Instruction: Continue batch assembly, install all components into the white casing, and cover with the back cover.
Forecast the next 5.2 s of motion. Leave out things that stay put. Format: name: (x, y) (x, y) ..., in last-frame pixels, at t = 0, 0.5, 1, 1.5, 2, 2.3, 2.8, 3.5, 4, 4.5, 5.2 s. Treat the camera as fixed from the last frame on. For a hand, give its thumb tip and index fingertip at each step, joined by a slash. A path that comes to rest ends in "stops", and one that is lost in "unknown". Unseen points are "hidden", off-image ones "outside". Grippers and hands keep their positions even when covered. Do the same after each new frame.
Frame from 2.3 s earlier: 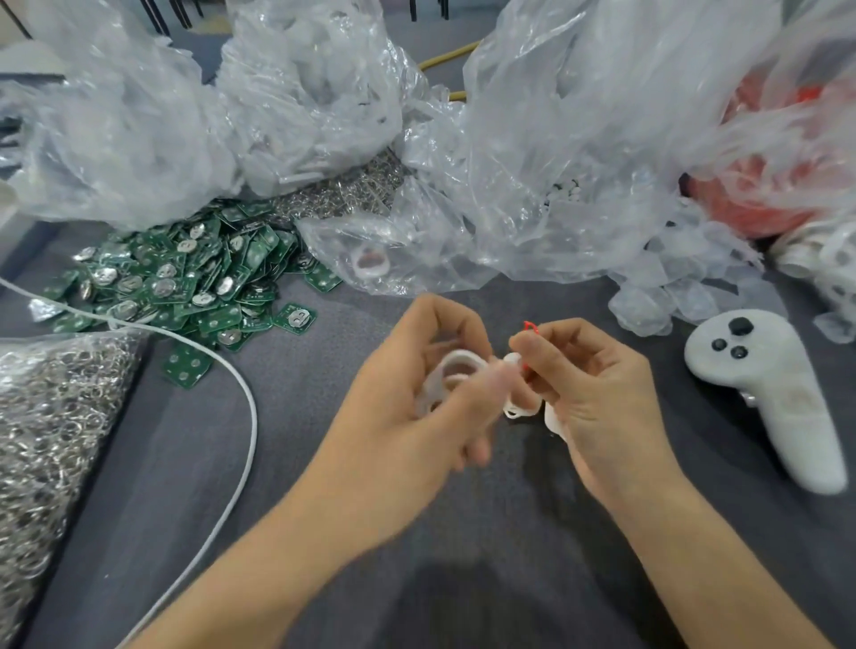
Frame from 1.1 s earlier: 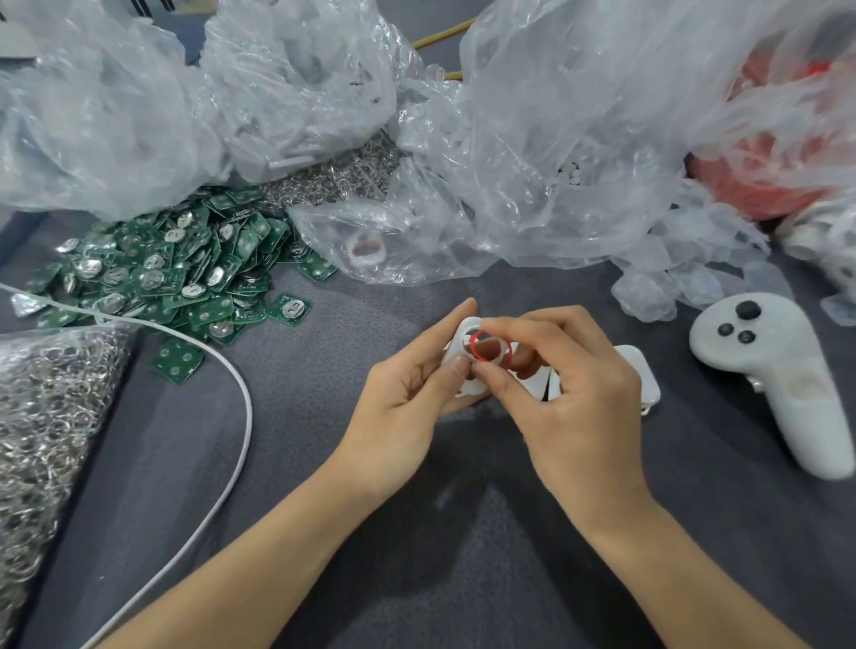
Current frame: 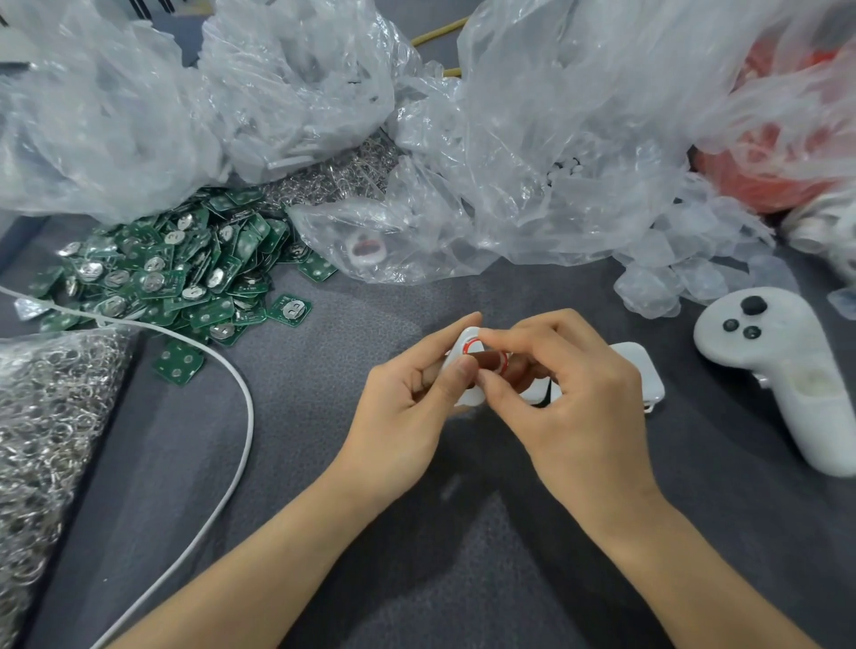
white plastic casing shell: (465, 364) (463, 369) (475, 367) (480, 377) (480, 380) (483, 378) (474, 384) (468, 377) (401, 338) (389, 333) (388, 316)
red plastic ring: (483, 355) (477, 360) (475, 358) (480, 363) (482, 368) (486, 367) (481, 370) (476, 366) (408, 327) (388, 315) (380, 303)
left hand: (469, 360)/(481, 315) (468, 352)/(484, 329) (464, 350)/(490, 320) (463, 354)/(497, 335) (469, 357)/(503, 336) (482, 367)/(500, 335) (490, 382)/(503, 346) (492, 381)/(500, 329) (447, 341)/(441, 301) (373, 275)/(441, 315) (371, 286)/(414, 277)
right hand: (480, 369)/(481, 338) (473, 373)/(477, 342) (473, 361)/(489, 307) (492, 382)/(482, 338) (488, 380)/(508, 346) (491, 374)/(506, 349) (488, 359)/(490, 354) (485, 354)/(488, 359) (578, 179)/(574, 176) (580, 193)/(564, 197) (594, 199)/(585, 201)

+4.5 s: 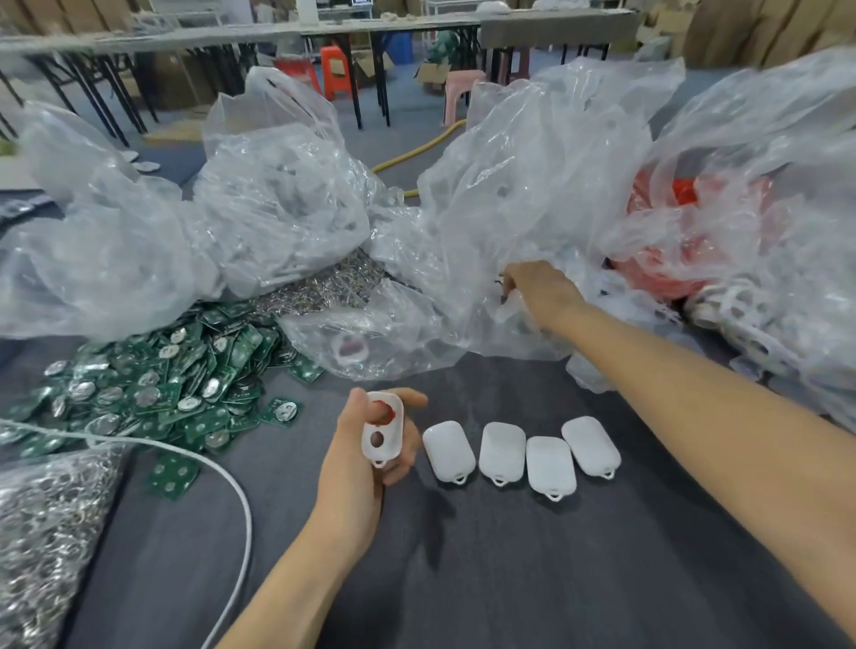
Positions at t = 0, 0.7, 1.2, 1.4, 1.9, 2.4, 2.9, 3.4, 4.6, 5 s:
white plastic casing shell: (383, 428) (380, 413) (384, 413) (395, 420) (401, 425) (417, 427) (428, 429) (445, 432) hidden hidden
red plastic ring: (381, 412) (372, 402) (379, 402) (390, 409) (396, 416) (404, 420) (415, 422) (433, 426) hidden hidden
small white button: hidden hidden (498, 341) (465, 398) (454, 408) (440, 429) (439, 431) (456, 437) hidden hidden
left hand: (366, 378)/(426, 408) (366, 389)/(399, 375) (376, 399)/(386, 365) (387, 407)/(400, 373) (402, 413)/(415, 392) (414, 419)/(418, 429) (417, 422)/(436, 419) (456, 445)/(453, 424) unknown
right hand: (526, 290)/(515, 292) (539, 294)/(532, 295) (497, 343)/(495, 341) (465, 402)/(459, 405) (450, 412)/(452, 414) (440, 428)/(446, 427) (439, 431)/(450, 409) (450, 428)/(463, 411) unknown

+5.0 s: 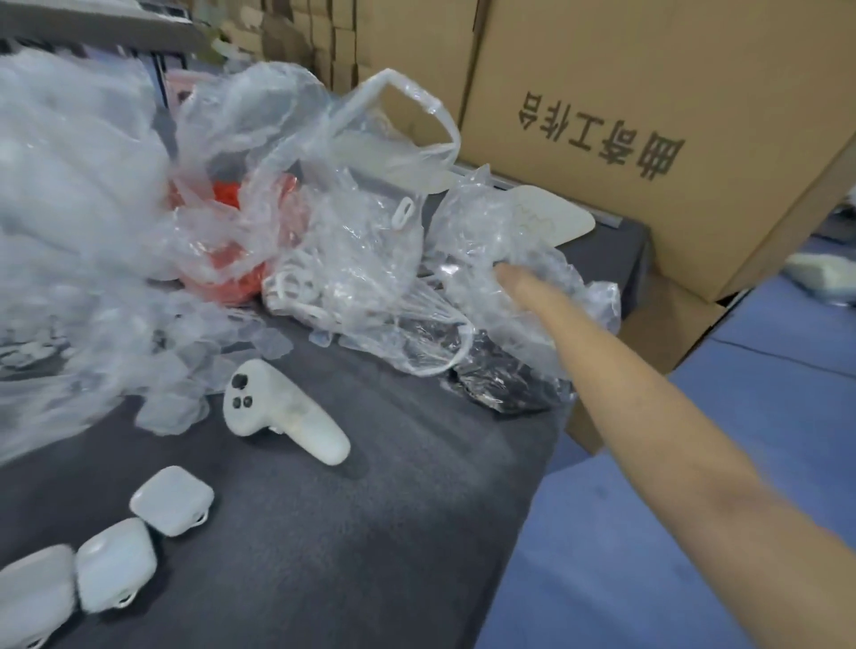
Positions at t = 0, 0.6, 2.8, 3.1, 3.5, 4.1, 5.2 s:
black oval button: hidden hidden hidden (42, 365) outside outside outside

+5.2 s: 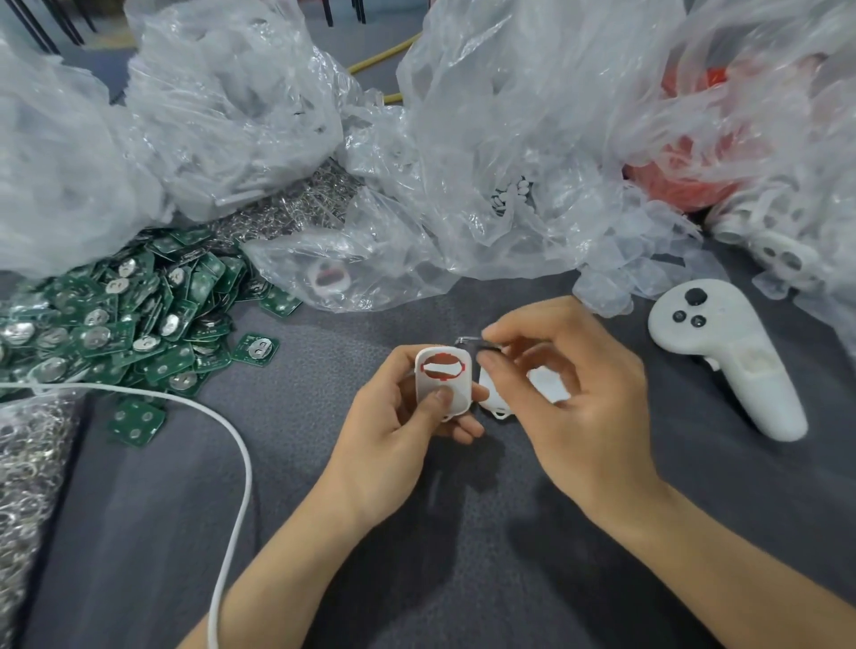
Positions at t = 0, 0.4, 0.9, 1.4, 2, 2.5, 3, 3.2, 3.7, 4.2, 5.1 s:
white plastic casing shell: (443, 381) (448, 385) (461, 394) (457, 391) (450, 391) (455, 389) stops
red plastic ring: (443, 367) (447, 370) (462, 379) (459, 378) (452, 376) (454, 374) (459, 372) hidden hidden hidden hidden
black oval button: (477, 344) (446, 371) (442, 394) (449, 386) (449, 379) (453, 377) stops
left hand: (445, 387)/(460, 366) (448, 392)/(455, 361) (463, 399)/(473, 356) (459, 400)/(476, 356) (450, 397)/(472, 361) (451, 385)/(469, 340) (446, 387)/(465, 348) (457, 390)/(469, 352) (462, 390)/(476, 354) (452, 389)/(459, 353) (452, 390)/(467, 358)
right hand: (482, 345)/(483, 339) (457, 382)/(479, 377) (448, 389)/(454, 337) (451, 388)/(439, 334) (447, 377)/(436, 349) (450, 376)/(449, 345) (453, 374)/(454, 333) (453, 378)/(456, 337) (454, 374)/(456, 349) (451, 377)/(449, 351) (447, 378)/(461, 345)

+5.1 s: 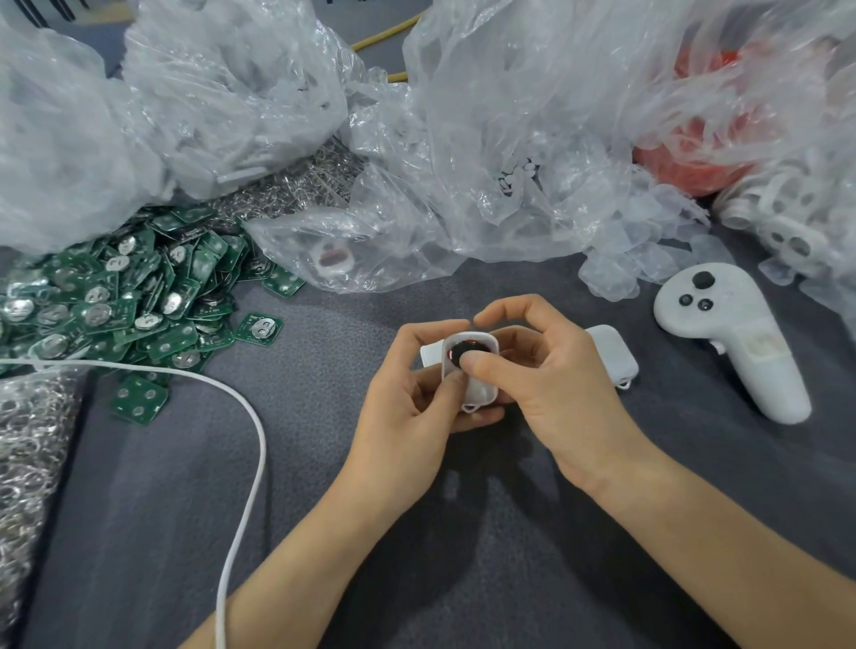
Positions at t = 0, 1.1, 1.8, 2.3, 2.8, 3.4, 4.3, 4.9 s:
white plastic casing shell: (469, 369) (475, 375) (469, 381) (466, 388) (467, 386) (442, 362) (461, 360) (487, 367)
red plastic ring: hidden hidden hidden hidden hidden (438, 347) (456, 346) (488, 353)
small white button: hidden hidden hidden (469, 408) (467, 405) (450, 378) (465, 373) hidden
black oval button: (468, 355) (471, 359) (463, 362) (461, 369) (464, 368) (438, 349) (456, 346) (488, 353)
left hand: (461, 369)/(477, 337) (468, 377)/(486, 336) (466, 369)/(464, 345) (460, 372)/(455, 369) (457, 372)/(465, 363) (432, 352)/(430, 346) (447, 370)/(448, 346) (471, 382)/(496, 340)
right hand: (456, 357)/(471, 323) (464, 360)/(456, 347) (468, 362)/(453, 352) (465, 364)/(457, 363) (468, 370)/(460, 361) (453, 385)/(445, 312) (457, 375)/(456, 317) (463, 377)/(466, 367)

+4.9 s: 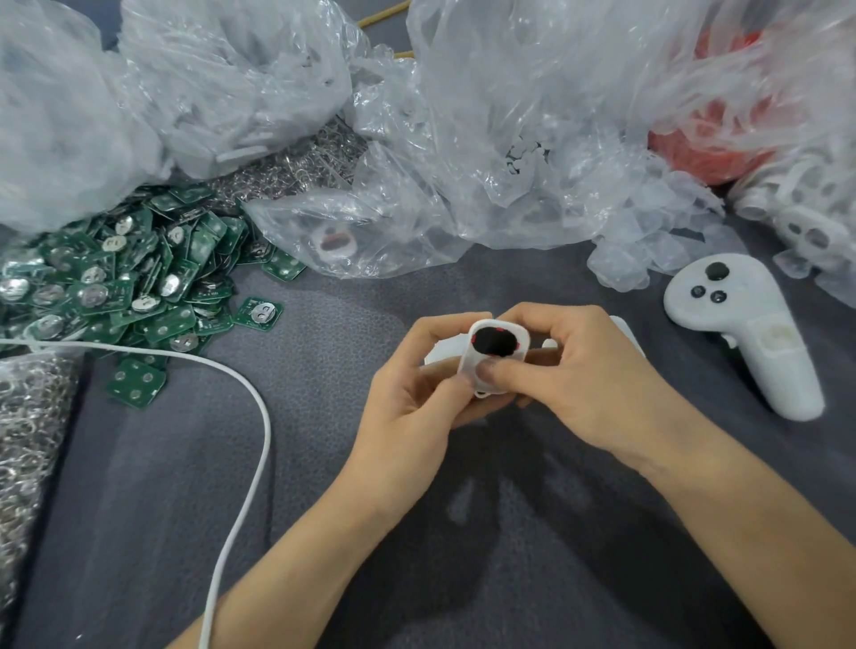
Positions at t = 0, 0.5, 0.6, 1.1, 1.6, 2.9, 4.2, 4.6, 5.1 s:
white plastic casing shell: (492, 356) (515, 364) (522, 369) (528, 378) (523, 375) (510, 358) (486, 367) (469, 377) (437, 356)
black oval button: (494, 341) (528, 351) (536, 354) (542, 392) (532, 388) (522, 372) (471, 361) (455, 377) (420, 357)
left hand: (476, 371)/(503, 327) (488, 378)/(509, 333) (509, 392)/(518, 328) (505, 393)/(518, 329) (496, 387)/(514, 327) (487, 382)/(508, 305) (479, 363)/(493, 360) (483, 372)/(471, 367) (445, 353)/(461, 345)
right hand: (467, 365)/(471, 355) (483, 363)/(486, 371) (484, 368)/(487, 372) (501, 371)/(496, 374) (502, 365)/(485, 366) (496, 357)/(486, 317) (493, 366)/(494, 317) (490, 372)/(507, 360) (597, 271)/(612, 243)

